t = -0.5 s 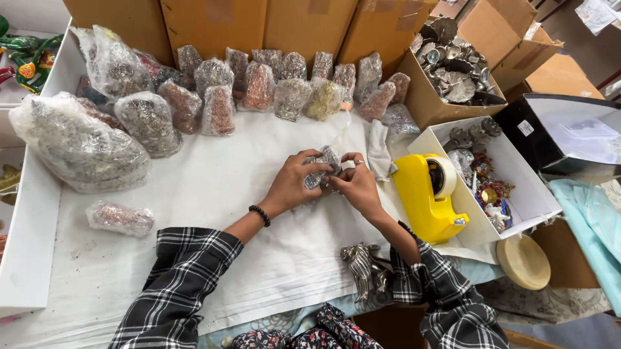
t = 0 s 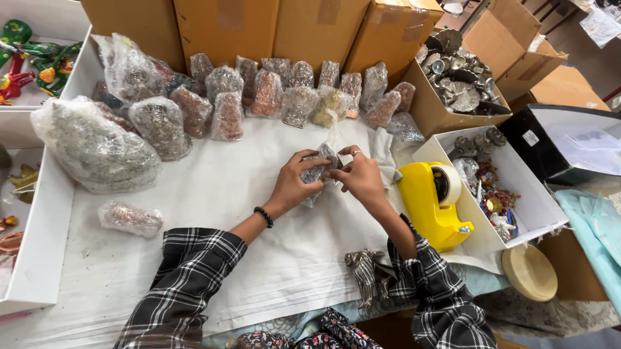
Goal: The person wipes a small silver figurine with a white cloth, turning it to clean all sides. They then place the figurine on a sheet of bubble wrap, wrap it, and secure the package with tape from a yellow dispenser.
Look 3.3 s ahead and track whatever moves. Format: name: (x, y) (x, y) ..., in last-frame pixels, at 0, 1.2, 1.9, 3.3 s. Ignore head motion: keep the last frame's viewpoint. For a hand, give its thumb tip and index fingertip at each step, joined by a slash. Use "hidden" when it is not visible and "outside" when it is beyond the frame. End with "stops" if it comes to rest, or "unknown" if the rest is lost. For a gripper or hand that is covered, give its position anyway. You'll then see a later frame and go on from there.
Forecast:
bubble-wrapped silver figurine: (320, 170) (314, 155) (327, 173) (324, 174)
left hand: (320, 183)/(326, 162) (310, 167)/(308, 145) (309, 196)/(326, 189) (307, 211)/(312, 206)
right hand: (328, 172)/(342, 155) (340, 156)/(343, 138) (341, 153)/(342, 148) (334, 203)/(334, 200)

